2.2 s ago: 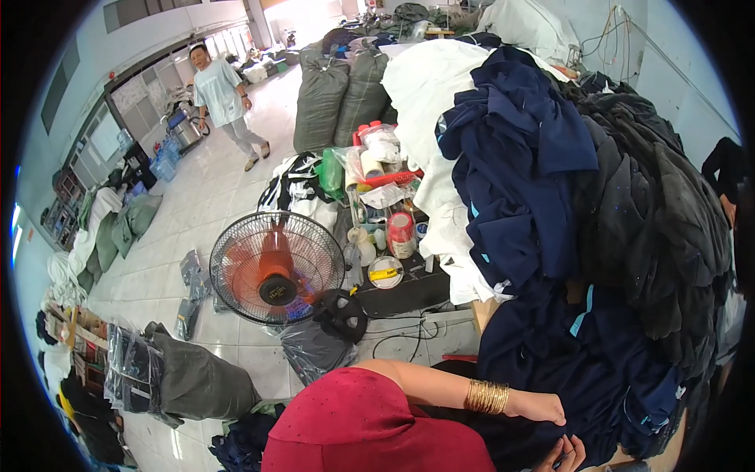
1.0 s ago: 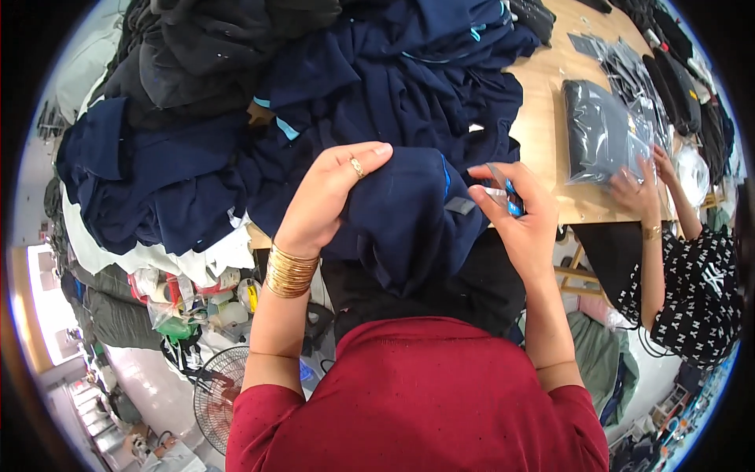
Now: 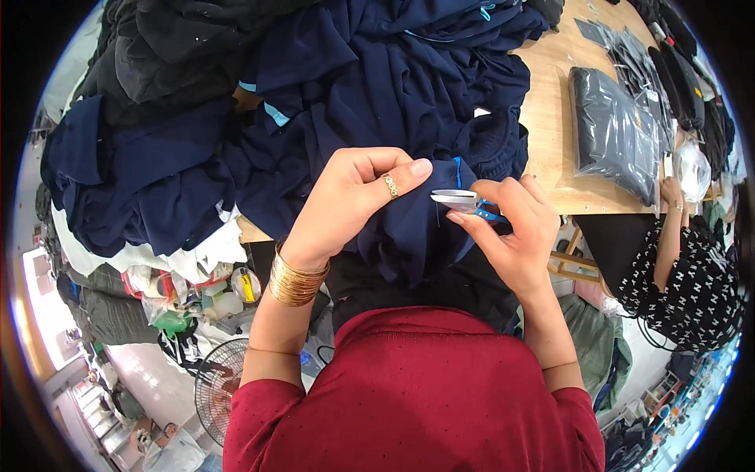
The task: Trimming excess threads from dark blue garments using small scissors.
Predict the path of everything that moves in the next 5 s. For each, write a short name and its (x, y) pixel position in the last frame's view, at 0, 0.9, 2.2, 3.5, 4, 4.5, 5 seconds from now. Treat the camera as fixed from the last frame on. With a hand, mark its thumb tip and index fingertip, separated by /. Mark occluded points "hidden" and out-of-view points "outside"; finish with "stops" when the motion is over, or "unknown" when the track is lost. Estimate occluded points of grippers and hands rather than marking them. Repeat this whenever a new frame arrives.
navy garment with bright blue trim: (413, 189) (414, 155) (405, 148) (373, 98) stops
small blue-handled thread scissors: (468, 204) (574, 133) (564, 133) (487, 188) (426, 151) (448, 113) (401, 210)
left hand: (425, 163)/(417, 192) (403, 37)/(395, 52) (383, 154)/(411, 154) (312, 156)/(336, 139) (337, 149)/(361, 132) (348, 149)/(359, 138) (373, 178)/(366, 155)
right hand: (454, 214)/(476, 194) (530, 152)/(531, 139) (524, 120)/(512, 75) (456, 181)/(445, 164) (382, 151)/(379, 126) (396, 133)/(399, 130) (379, 186)/(373, 167)

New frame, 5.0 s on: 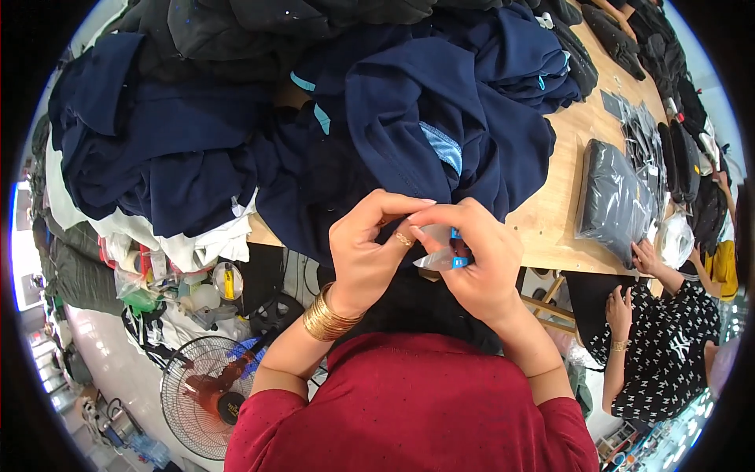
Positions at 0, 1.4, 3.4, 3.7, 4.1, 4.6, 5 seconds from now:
navy garment with bright blue trim: (425, 136) (475, 143) (462, 144) stops
small blue-handled thread scissors: (446, 257) (418, 211) (480, 240) (485, 231) (482, 241) (520, 238) (523, 243)
left hand: (419, 220)/(417, 197) (384, 208)/(369, 211) (574, 456)/outside outside/(589, 446) outside outside/(532, 465) (513, 362)/(520, 342)
right hand: (427, 230)/(432, 214) (423, 229)/(443, 219) (475, 248)/(486, 232) (480, 245)/(492, 231) (476, 246)/(486, 231) (516, 241)/(521, 230) (518, 243)/(519, 234)

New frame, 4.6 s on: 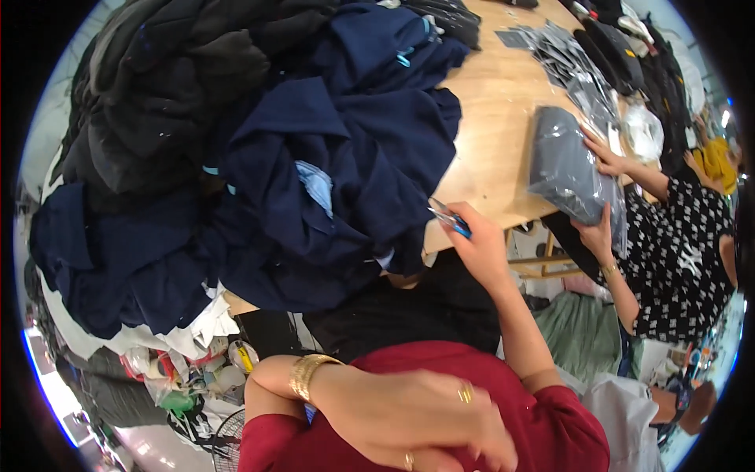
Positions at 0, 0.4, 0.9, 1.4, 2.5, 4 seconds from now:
navy garment with bright blue trim: (330, 175) (330, 175) (330, 175) (316, 175) (341, 166) (288, 183)
small blue-handled thread scissors: (451, 219) (457, 223) (436, 226) (324, 221) (313, 241) (349, 236)
left hand: outside/(481, 462) (403, 361)/(403, 340) (321, 250)/(299, 228) (291, 249)/(278, 242) (267, 246)/(265, 226) (293, 248)/(277, 225)
right hand: (447, 224)/(448, 211) (451, 225)/(449, 216) (411, 226)/(412, 218) (314, 228)/(313, 211) (320, 248)/(312, 230) (332, 254)/(340, 219)

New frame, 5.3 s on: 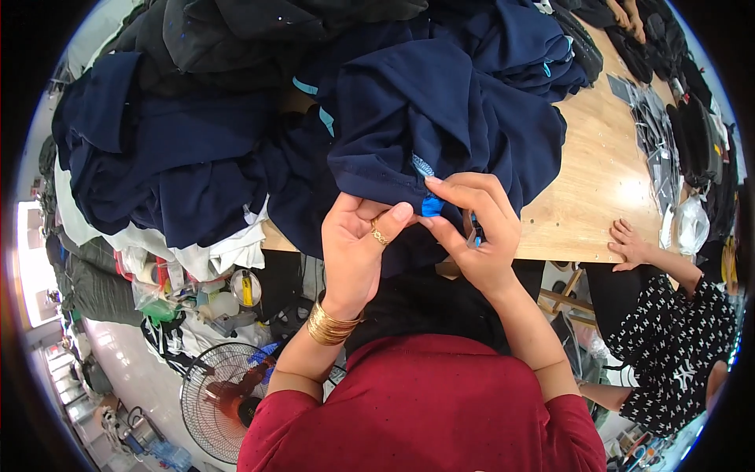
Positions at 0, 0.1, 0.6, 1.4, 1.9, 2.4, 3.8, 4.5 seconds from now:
navy garment with bright blue trim: (427, 136) (425, 137) (424, 138) (420, 139) (421, 140) (420, 139) (423, 144) (440, 150)
small blue-handled thread scissors: (475, 224) (471, 226) (491, 228) (459, 258) (452, 253) (449, 245) (512, 203) (506, 216)
left hand: (407, 210)/(393, 176) (406, 207)/(389, 172) (399, 208)/(407, 190) (402, 205)/(413, 201) (406, 211)/(410, 197) (410, 213)/(398, 183) (420, 225)/(414, 195) (403, 195)/(423, 186)
right hand: (423, 220)/(434, 185) (423, 219)/(431, 185) (435, 227)/(442, 198) (440, 255)/(425, 245) (435, 258)/(424, 251) (432, 253)/(423, 248) (472, 195)/(472, 195) (466, 218)/(470, 216)

